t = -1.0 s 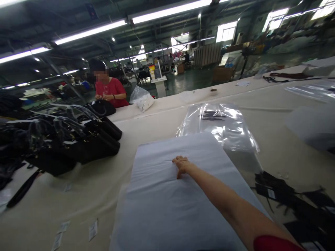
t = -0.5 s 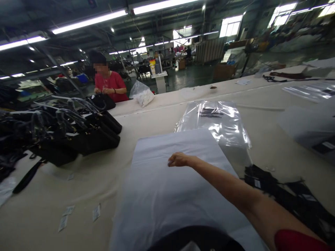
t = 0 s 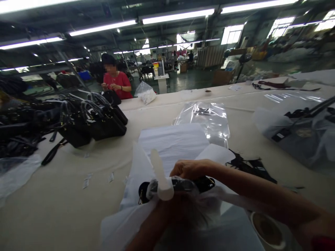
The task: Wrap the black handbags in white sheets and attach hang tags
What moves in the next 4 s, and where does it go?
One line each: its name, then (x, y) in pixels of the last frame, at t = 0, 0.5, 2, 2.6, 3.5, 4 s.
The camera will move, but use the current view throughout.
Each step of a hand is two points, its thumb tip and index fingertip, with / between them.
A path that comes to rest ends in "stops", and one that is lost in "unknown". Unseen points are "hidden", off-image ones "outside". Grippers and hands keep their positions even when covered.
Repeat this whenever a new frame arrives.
black handbag: (175, 190) (175, 200) (163, 191) (171, 194) (167, 201) (167, 201)
white wrapping sheet: (178, 206) (180, 215) (184, 198) (181, 198) (163, 209) (163, 209)
left hand: (183, 196)/(187, 191) (179, 211)/(178, 203) (169, 212)/(182, 213) (172, 214)/(179, 204) (169, 220)/(177, 207) (170, 220)/(177, 207)
right hand: (174, 187)/(173, 190) (181, 198)/(177, 198) (311, 230)/(307, 236) outside (175, 193)/(177, 209) (180, 199)/(182, 218)

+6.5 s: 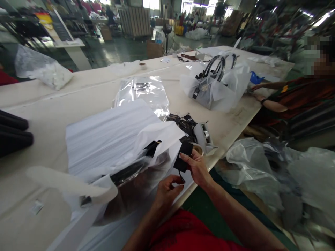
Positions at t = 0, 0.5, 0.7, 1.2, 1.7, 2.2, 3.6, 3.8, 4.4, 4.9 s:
black handbag: (128, 185) (128, 185) (128, 185) (128, 185) (128, 185) (120, 191) (121, 189) (122, 188) (113, 195) (113, 195)
white wrapping sheet: (139, 174) (139, 174) (139, 174) (139, 174) (139, 174) (102, 213) outside stops
black hang tag: (184, 157) (183, 158) (186, 160) (146, 195) (145, 223) (126, 211) (132, 196) (132, 198) (122, 208) (123, 208)
left hand: (182, 188)/(184, 183) (172, 187)/(172, 186) (164, 191)/(165, 189) (156, 206)/(161, 211) (123, 231)/(128, 215) (132, 203)/(137, 194) (111, 188)/(117, 183) (112, 188)/(115, 189) (98, 199)/(102, 198) (104, 206)/(102, 212)
right hand: (182, 154)/(181, 148) (181, 155)/(182, 151) (183, 158)/(185, 156) (160, 198)/(155, 192) (141, 208)/(145, 210) (113, 191)/(128, 194) (122, 187)/(120, 180) (124, 187)/(121, 181) (118, 195)/(122, 193) (119, 196)/(123, 198)

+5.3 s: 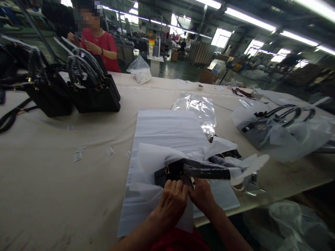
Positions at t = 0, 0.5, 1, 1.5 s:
white wrapping sheet: (160, 185) (160, 182) (162, 178) (162, 175)
black hang tag: (189, 185) (204, 195) (187, 195) (189, 194)
left hand: (181, 190)/(184, 196) (178, 189)/(182, 195) (175, 199)/(176, 203) (181, 205)/(179, 205)
right hand: (191, 183)/(186, 181) (198, 186)/(194, 182) (187, 203)/(182, 197) (190, 198)/(187, 193)

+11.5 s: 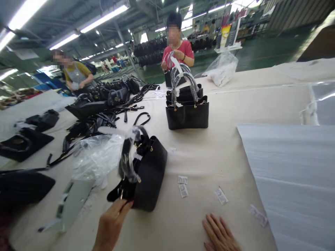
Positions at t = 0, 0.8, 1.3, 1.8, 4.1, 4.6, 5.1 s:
black handbag: (187, 116) (187, 116) (188, 115) (186, 119) hidden (192, 194) (192, 194)
black handbag: (186, 95) (186, 95) (186, 95) (186, 95) (200, 114) outside hidden
left hand: (127, 205)/(133, 204) (196, 127)/(194, 116) (198, 114)/(195, 102) (197, 116)/(193, 114) unknown

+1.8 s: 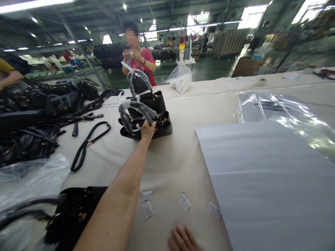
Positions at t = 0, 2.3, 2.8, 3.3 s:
black handbag: (147, 128) hidden (145, 220) (145, 220)
black handbag: (148, 103) (159, 122) (245, 217) hidden

